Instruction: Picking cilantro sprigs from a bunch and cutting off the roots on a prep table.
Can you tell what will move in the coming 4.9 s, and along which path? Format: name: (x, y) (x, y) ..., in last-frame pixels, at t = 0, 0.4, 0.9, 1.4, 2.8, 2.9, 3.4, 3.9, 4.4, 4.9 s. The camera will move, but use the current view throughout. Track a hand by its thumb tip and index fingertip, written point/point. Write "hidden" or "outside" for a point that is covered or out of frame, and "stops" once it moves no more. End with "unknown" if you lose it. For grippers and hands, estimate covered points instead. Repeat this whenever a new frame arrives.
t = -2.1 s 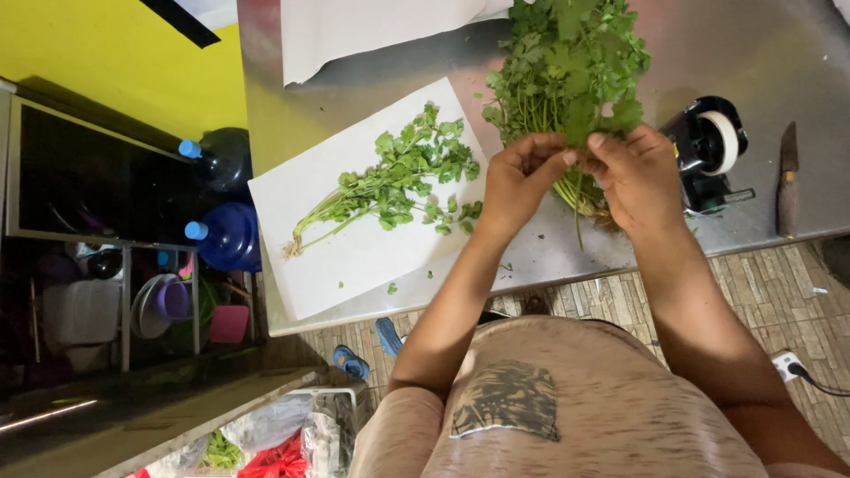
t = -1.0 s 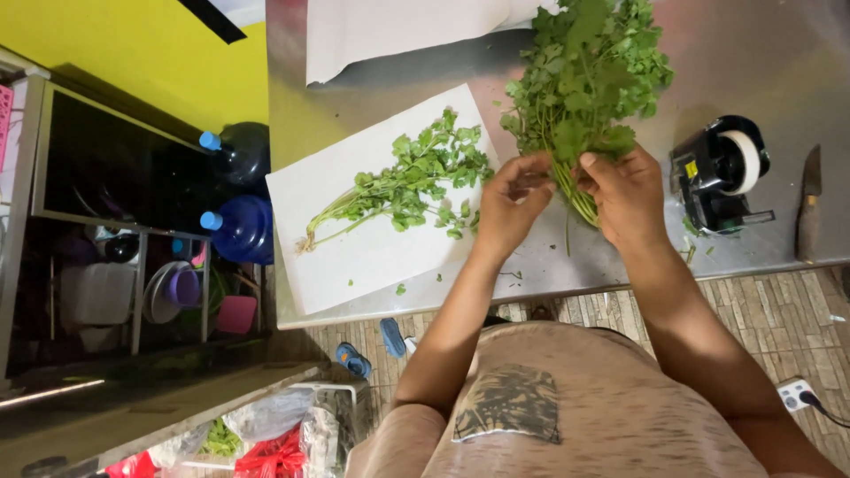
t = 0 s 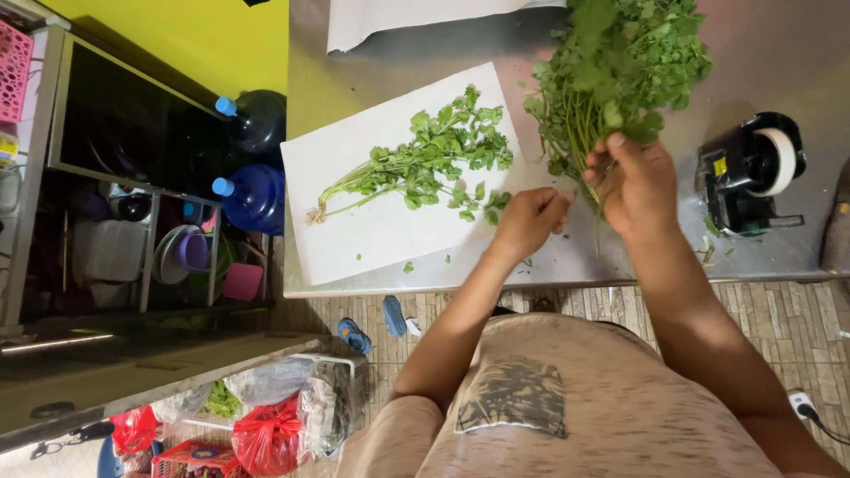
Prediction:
long leafy cilantro sprig: (614, 106) (650, 94) (530, 168) (408, 168) hidden hidden hidden hidden hidden hidden
small thin cilantro sprig: hidden hidden hidden hidden hidden hidden (697, 131) (725, 125) (729, 125) (706, 127)
left hand: (566, 196)/(567, 212) (599, 224)/(604, 224) (429, 222)/(432, 217) (322, 214)/(325, 206) (496, 228)/(478, 238) (507, 232)/(489, 243) (551, 221)/(546, 214) (581, 187)/(583, 186) (614, 150)/(623, 146) (599, 139)/(601, 122)
right hand: (613, 134)/(617, 135) (652, 105)/(651, 118) (550, 129)/(542, 134) (442, 144)/(446, 142) (659, 198)/(663, 196) (651, 196)/(653, 196) (679, 161)/(682, 157) (699, 162)/(704, 158) (705, 166)/(703, 155) (671, 171)/(672, 164)

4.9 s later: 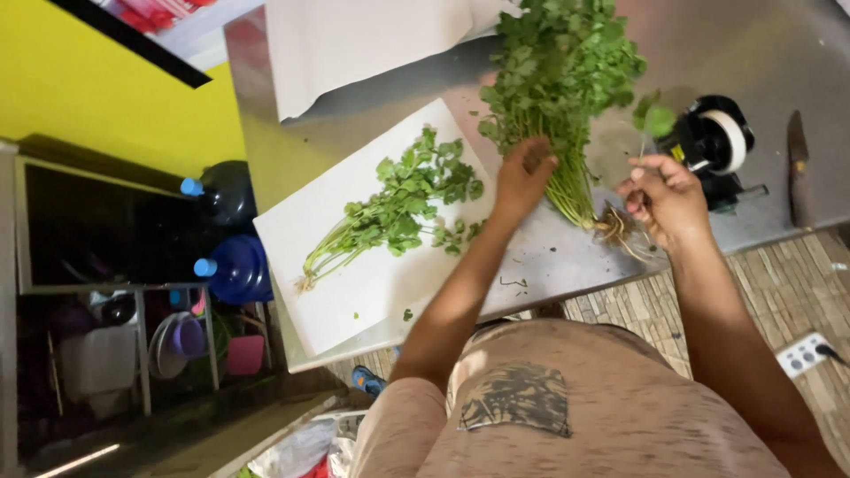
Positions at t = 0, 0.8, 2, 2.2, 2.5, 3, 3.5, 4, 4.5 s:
large cilantro bunch with roots: (555, 100) (555, 100) (555, 100) (555, 100) (555, 100) (555, 100) (555, 100) (555, 100) (555, 122)
small thin cilantro sprig: (651, 126) (526, 162) (349, 236) (348, 230) (348, 230) hidden hidden hidden hidden
left hand: (555, 159)/(553, 142) (534, 187)/(540, 177) (369, 268)/(368, 265) (421, 273)/(420, 289) (460, 277)/(458, 272) (483, 269)/(473, 285) (558, 239)/(563, 252) (579, 214)/(556, 215) (592, 194)/(566, 195)
right hand: (630, 174)/(629, 168) (603, 219)/(591, 212) unknown

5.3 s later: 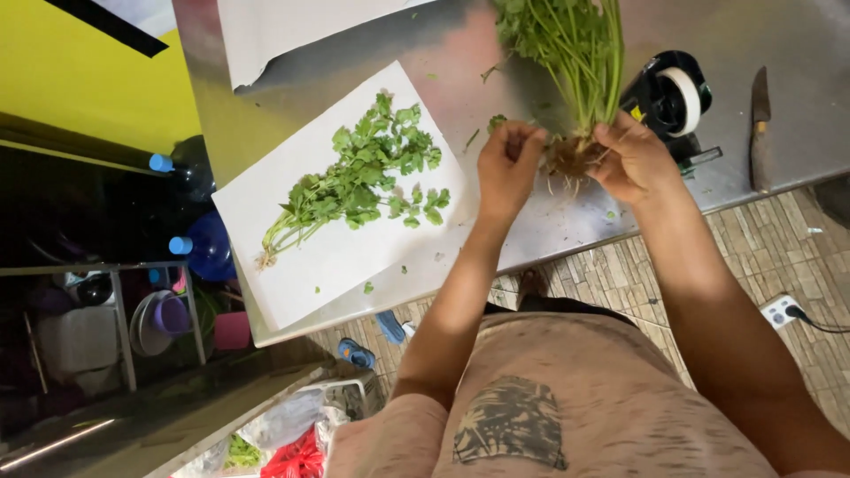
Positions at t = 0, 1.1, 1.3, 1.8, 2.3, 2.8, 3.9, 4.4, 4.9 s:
large cilantro bunch with roots: (574, 53) (626, 46) (640, 41) (643, 55) (650, 53) (643, 25) (639, 9) (630, 15) (614, 10)
left hand: (544, 136)/(539, 137) (592, 160)/(592, 151) (563, 153)/(566, 144) (492, 120)/(495, 107) (555, 98)/(572, 112) (616, 79)/(620, 95) (575, 69)/(566, 47) (601, 79)/(596, 71) (582, 81)/(574, 52)
right hand: (594, 127)/(594, 108) (626, 119)/(624, 97) (631, 117)/(631, 96) (639, 114)/(626, 104) (637, 114)/(628, 97) (637, 116)/(629, 90) (632, 102)/(635, 71) (619, 101)/(632, 73) (600, 104)/(618, 70)

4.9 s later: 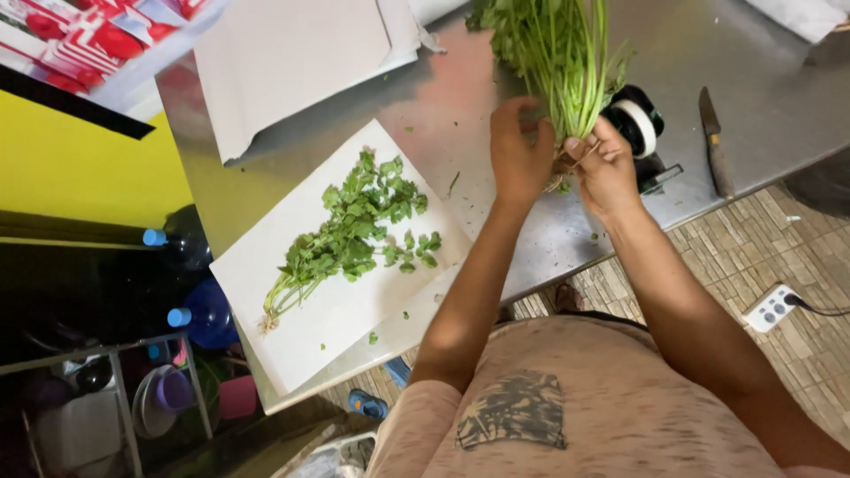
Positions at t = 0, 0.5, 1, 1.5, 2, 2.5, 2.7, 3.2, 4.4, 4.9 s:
large cilantro bunch with roots: (560, 60) (550, 50) (545, 48) (536, 51) (535, 45) (540, 54) (539, 51) (535, 53) (540, 58) (540, 72)
left hand: (543, 124)/(531, 100) (566, 142)/(559, 113) (556, 128)/(545, 97) (547, 128)/(533, 95) (551, 137)/(538, 103) (545, 128)/(534, 101) (546, 131)/(535, 102) (542, 134)/(528, 103) (540, 166)/(530, 137) (544, 144)/(538, 136)
right hand: (563, 140)/(573, 109) (561, 141)/(571, 108) (561, 130)/(565, 106) (565, 136)/(571, 126) (557, 129)/(568, 128) (558, 127)/(563, 119) (544, 136)/(554, 116) (552, 129)/(569, 113) (552, 102)/(554, 91) (553, 129)/(548, 127)

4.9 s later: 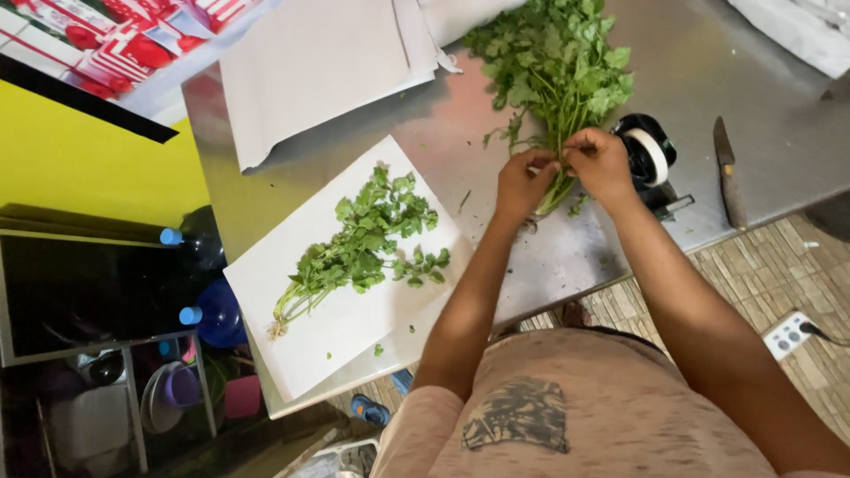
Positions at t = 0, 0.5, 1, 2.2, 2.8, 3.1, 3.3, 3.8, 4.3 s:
large cilantro bunch with roots: (558, 90) (558, 86) (564, 97) (572, 109) stops
left hand: (559, 161)/(553, 153) (540, 153)/(543, 139) (554, 174)/(539, 146) (564, 189)/(560, 176) (575, 185)/(572, 161) (572, 186)/(570, 163) (570, 184)/(569, 164) (555, 169)/(536, 143) (563, 198)/(554, 168)
right hand: (569, 147)/(563, 144) (572, 152)/(568, 150) (593, 173)/(593, 158) (571, 201)/(570, 206) (568, 192)/(570, 200) (566, 194)/(568, 206) (568, 192)/(567, 206) (559, 196)/(560, 208) (557, 224)/(561, 220)

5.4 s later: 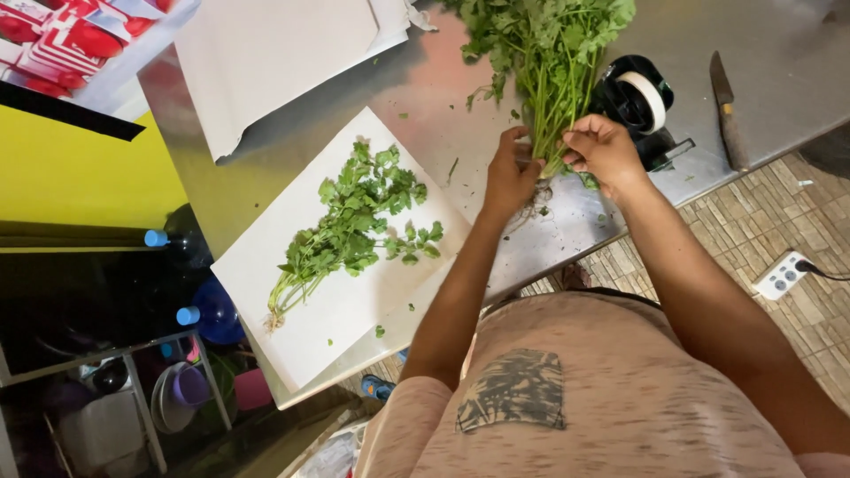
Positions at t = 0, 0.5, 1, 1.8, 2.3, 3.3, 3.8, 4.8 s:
large cilantro bunch with roots: (551, 73) (554, 71) (555, 69) (553, 73) (555, 80) (554, 78) (553, 83) (555, 97)
wooden-handled knife: (726, 109) (726, 109) (726, 109) (726, 109) (726, 109) (596, 174) (553, 186) (557, 196)
left hand: (541, 159)/(528, 130) (536, 157)/(543, 146) (542, 150)/(544, 154) (533, 147)/(532, 145) (526, 148)/(533, 142) (542, 160)/(539, 154) (532, 165)/(533, 161) (525, 171)/(523, 171)
right hand: (566, 134)/(569, 134) (564, 139)/(564, 139) (567, 140)/(568, 138) (568, 137)/(570, 136) (657, 116)/(648, 106) (596, 188)/(599, 154) (559, 193)/(553, 163) (560, 203)/(555, 168)

